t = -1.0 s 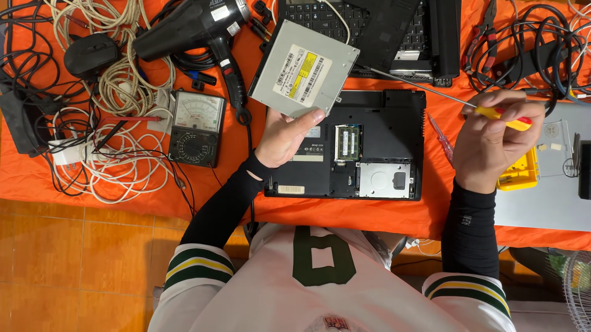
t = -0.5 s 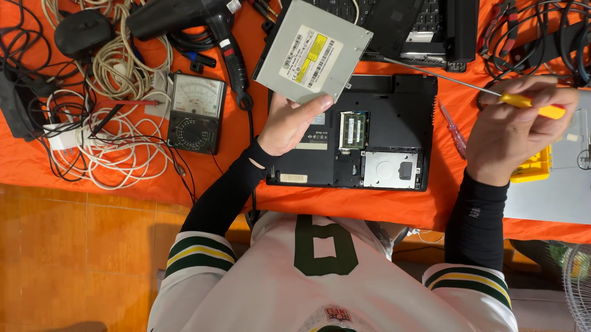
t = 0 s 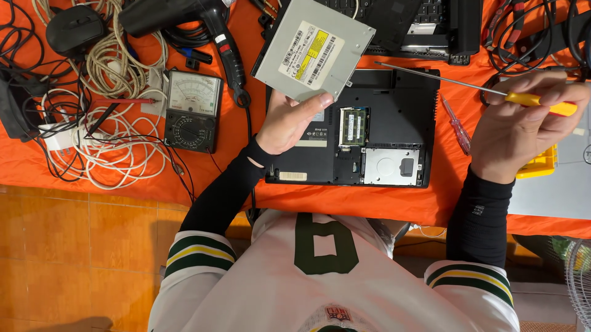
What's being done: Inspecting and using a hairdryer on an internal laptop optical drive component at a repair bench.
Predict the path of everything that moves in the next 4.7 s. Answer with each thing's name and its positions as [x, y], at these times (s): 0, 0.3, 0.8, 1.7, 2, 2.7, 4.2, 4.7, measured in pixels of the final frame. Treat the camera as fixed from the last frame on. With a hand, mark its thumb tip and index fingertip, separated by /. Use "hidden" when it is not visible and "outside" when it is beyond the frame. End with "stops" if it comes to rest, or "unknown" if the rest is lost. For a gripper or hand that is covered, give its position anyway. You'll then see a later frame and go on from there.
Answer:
long screwdriver with yellow and red handle: [486, 89] [488, 89] [472, 128] [364, 156] [366, 160] [364, 158] [355, 155] [388, 152]
left hand: [325, 101]/[319, 59] [325, 99]/[318, 56] [305, 78]/[314, 51] [302, 74]/[316, 44] [303, 75]/[314, 43] [303, 73]/[315, 41] [301, 75]/[314, 46] [299, 74]/[310, 44]
right hand: [539, 108]/[539, 104] [541, 109]/[539, 105] [517, 170]/[518, 150] [343, 191]/[345, 196] [344, 192]/[347, 197] [350, 210]/[356, 194] [343, 205]/[348, 192] [390, 207]/[393, 190]

